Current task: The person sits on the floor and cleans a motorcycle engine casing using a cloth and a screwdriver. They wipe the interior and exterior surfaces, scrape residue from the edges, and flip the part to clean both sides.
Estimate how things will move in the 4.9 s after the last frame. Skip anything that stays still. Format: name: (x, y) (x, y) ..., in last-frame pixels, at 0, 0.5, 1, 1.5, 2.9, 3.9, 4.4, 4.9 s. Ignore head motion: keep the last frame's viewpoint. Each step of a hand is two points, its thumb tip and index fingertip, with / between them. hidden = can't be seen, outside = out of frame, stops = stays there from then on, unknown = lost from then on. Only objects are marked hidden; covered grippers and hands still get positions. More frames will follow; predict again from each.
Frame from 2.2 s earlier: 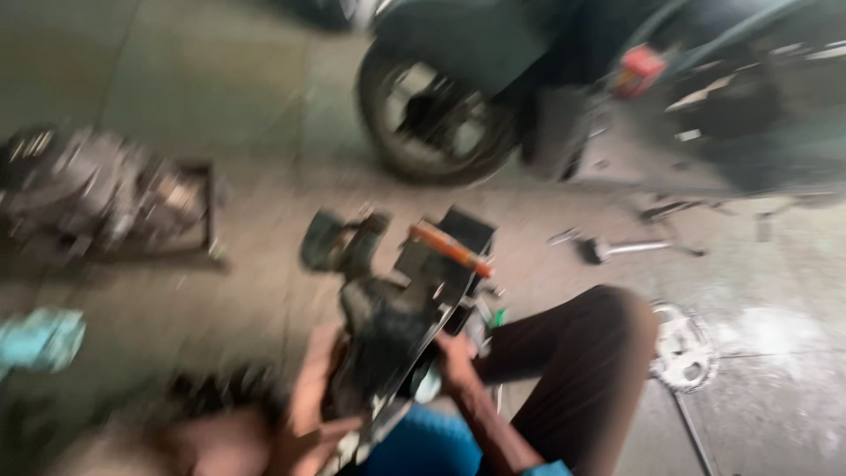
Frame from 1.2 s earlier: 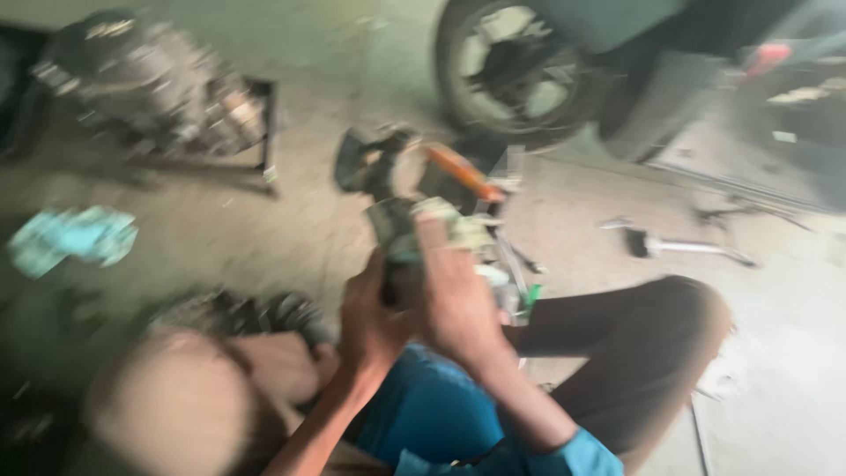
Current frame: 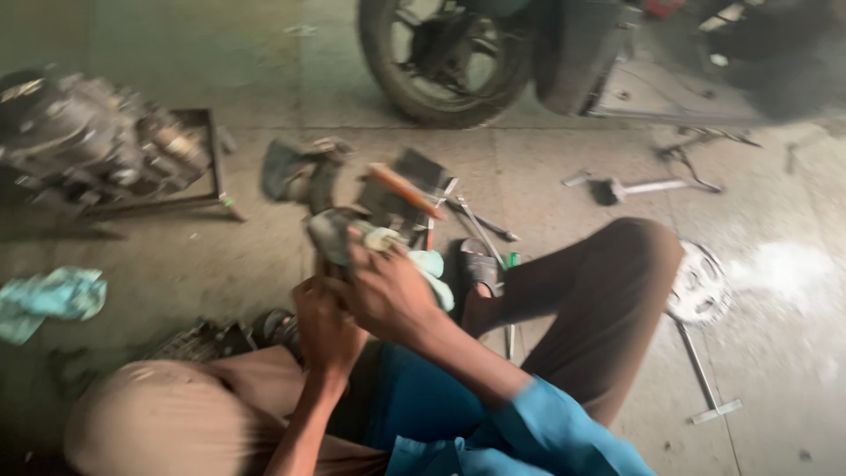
black plastic air box housing with orange tube: (364, 218) (386, 227) (341, 262) (362, 239) (334, 231) (352, 229) (362, 251) (342, 230)
pale green cloth rag: (412, 262) (357, 244) (330, 304) (351, 265) (454, 243) (379, 285) (393, 195) (389, 319)
left hand: (360, 295)/(343, 269) (361, 301)/(352, 273) (346, 297)/(323, 254) (354, 301)/(328, 251) (327, 297)/(332, 271) (337, 288)/(364, 268) (376, 307)/(387, 291) (345, 276)/(384, 262)
right hand: (339, 287)/(342, 259) (319, 295)/(334, 221) (336, 327)/(318, 297) (343, 306)/(322, 251) (483, 224)/(462, 207) (371, 376)/(369, 285) (367, 269)/(369, 191) (393, 367)/(383, 316)

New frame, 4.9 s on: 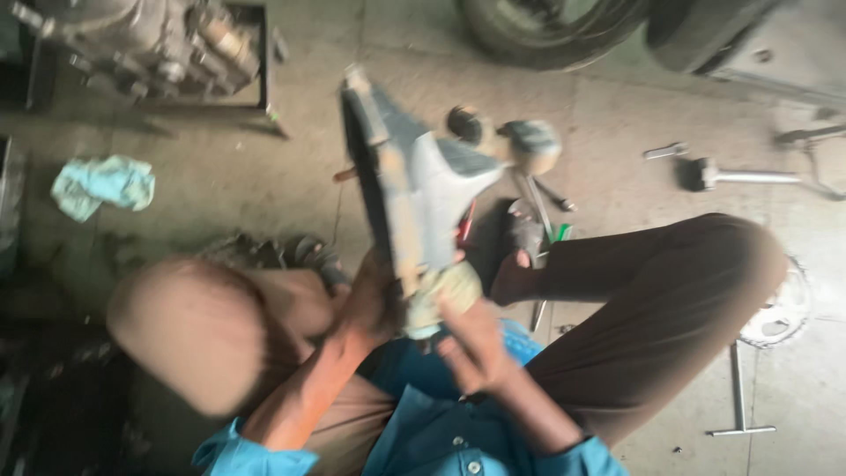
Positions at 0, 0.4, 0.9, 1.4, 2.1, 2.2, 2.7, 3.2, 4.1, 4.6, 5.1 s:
black plastic air box housing with orange tube: (410, 192) (452, 230) (408, 243) (409, 217) (422, 155) (417, 154) (406, 144) (415, 143) (422, 160) (445, 154) (441, 157)
pale green cloth rag: (440, 296) (504, 259) (473, 321) (505, 306) (435, 292) (431, 295) (505, 280) (489, 200) (533, 276) (465, 273) (498, 281)
left hand: (404, 242)/(447, 235) (436, 282)/(454, 283) (432, 304)/(437, 299) (401, 272)/(392, 265) (414, 216)/(335, 177) (412, 220)/(327, 168) (399, 238)/(317, 159) (425, 256)/(342, 177) (404, 283)/(350, 185) (413, 284)/(357, 194) (451, 228)/(391, 191)
right hand: (434, 344)/(434, 292) (485, 284)/(514, 236) (467, 318)/(461, 304) (538, 290)/(517, 275) (439, 237)/(440, 223) (433, 240)/(429, 233) (500, 233)/(492, 222) (415, 208)/(416, 175) (555, 289)/(554, 250) (433, 303)/(418, 272) (493, 285)/(474, 262)

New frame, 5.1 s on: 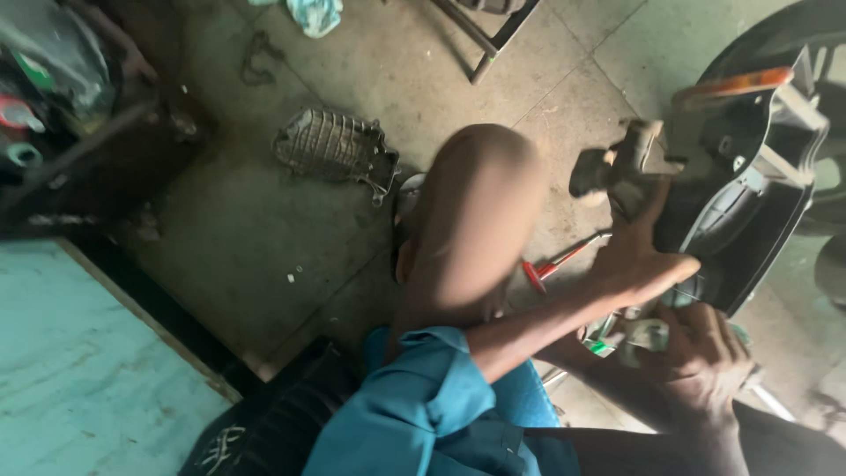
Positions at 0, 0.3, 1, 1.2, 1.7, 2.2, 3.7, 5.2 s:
black plastic air box housing with orange tube: (727, 198) (647, 150) (595, 151) (593, 154) (623, 161) (615, 163) hidden hidden
ribbed casing cover: (336, 148) (336, 148) (336, 148) (314, 134) (327, 142) (316, 124) (691, 178) (630, 167)
pale green cloth rag: (654, 337) (718, 267) (601, 202) (604, 203) (638, 222) (658, 253) (606, 363) (593, 381)
left hand: (685, 265)/(654, 176) (721, 222)/(625, 133) (317, 177)/(303, 196) (320, 177)/(322, 186) (328, 193)/(325, 192) (305, 175)/(304, 179) (556, 209)/(572, 159) (559, 172)/(561, 155)
right hand: (640, 333)/(653, 303) (641, 265)/(668, 260) (613, 184)/(635, 173) (621, 184)/(650, 170) (645, 206)/(692, 191) (661, 242)/(698, 232) (598, 352)/(600, 326) (603, 340)/(591, 302)

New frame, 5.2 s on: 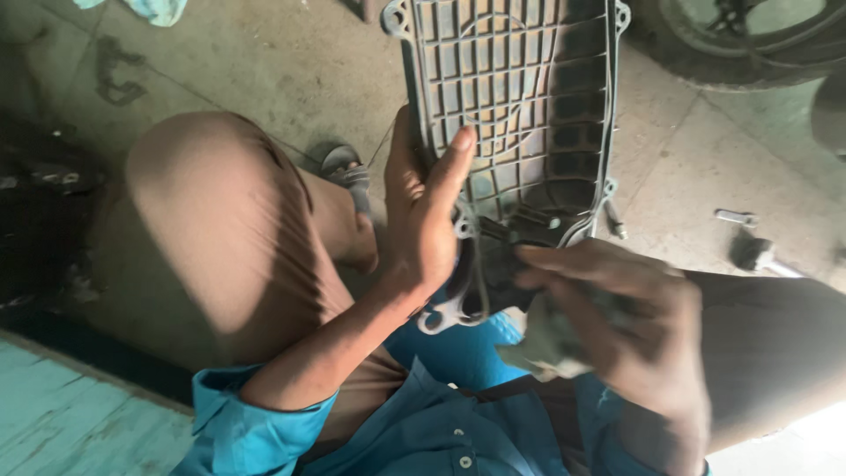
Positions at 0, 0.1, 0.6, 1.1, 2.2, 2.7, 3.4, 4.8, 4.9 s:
ribbed casing cover: (509, 119) (518, 120) (496, 120) (493, 120) (487, 113) (473, 111) (481, 118) (504, 100) (509, 96)
pale green cloth rag: (562, 337) (595, 351) (548, 339) (545, 318) (515, 337) (549, 290) (526, 332) (584, 300) (587, 298)
left hand: (461, 136)/(464, 113) (448, 131)/(459, 111) (422, 120)/(441, 114) (423, 123)/(439, 114) (393, 121)/(400, 89) (376, 113)/(400, 85) (365, 123)/(374, 83) (417, 142)/(416, 105) (424, 147)/(419, 106)
right hand: (562, 291)/(538, 259) (620, 309)/(593, 275) (487, 332)/(510, 311) (466, 314)/(471, 306) (466, 298)/(469, 286) (479, 306)/(464, 303) (469, 313)/(523, 303) (618, 232)/(632, 211) (617, 234)/(626, 217)

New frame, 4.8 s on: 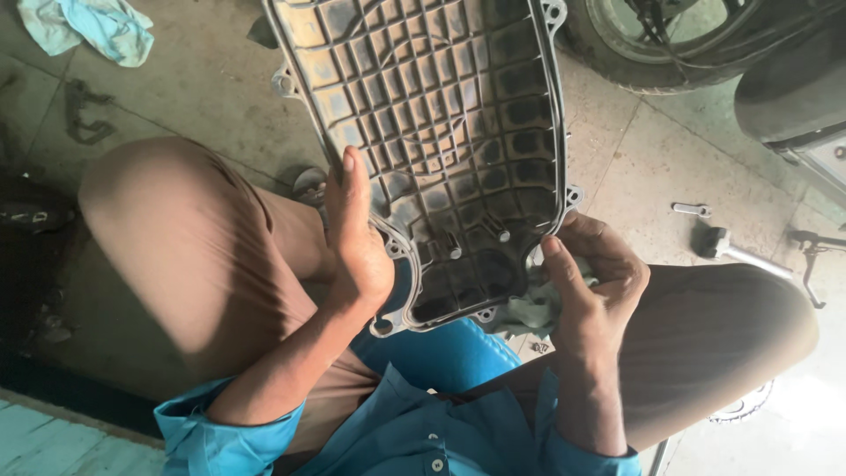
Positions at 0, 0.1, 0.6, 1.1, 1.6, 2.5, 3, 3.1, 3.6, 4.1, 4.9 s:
ribbed casing cover: (434, 132) (437, 129) (453, 145) (454, 141) (433, 136) (542, 81) (542, 117) (537, 116) (576, 171) (479, 129) (459, 177)
pale green cloth rag: (535, 304) (539, 301) (544, 297) (539, 293) (573, 282) (549, 31) (567, 192) (567, 195) (602, 222) (569, 212) (512, 206)
left hand: (361, 180)/(356, 146) (369, 184)/(358, 147) (386, 197)/(392, 164) (387, 187)/(390, 142) (353, 161)/(360, 135) (433, 144)/(433, 53) (453, 185)/(454, 178) (447, 187)/(448, 186) (487, 205)/(493, 150) (413, 197)/(424, 158) (390, 209)/(392, 207)
right hand: (554, 237)/(563, 216) (554, 239)/(560, 222) (564, 244)/(564, 240) (558, 234)/(560, 234) (639, 214)/(611, 223) (489, 36)/outside (501, 235)/(479, 191) (502, 240)/(487, 197) (541, 160)/(551, 77) (487, 272)/(439, 224) unknown

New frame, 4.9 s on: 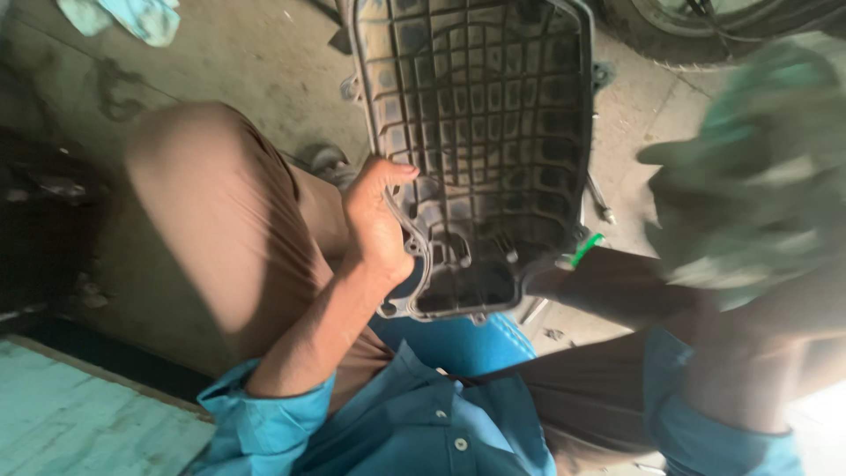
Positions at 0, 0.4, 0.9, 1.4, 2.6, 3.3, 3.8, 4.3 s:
ribbed casing cover: (473, 139) (429, 107) (469, 123) (472, 127) (436, 126) (351, 90) (331, 115) (340, 119)
pale green cloth rag: (524, 166) (499, 164) (508, 195) (509, 194) (484, 177) (471, 118) (463, 85) (463, 85)
left hand: (401, 171)/(403, 170) (378, 156)/(387, 152) (421, 178)/(417, 142) (422, 183)/(419, 149) (389, 178)/(390, 151) (314, 133)/(320, 128) (288, 161)/(294, 170) (304, 173)/(315, 177)

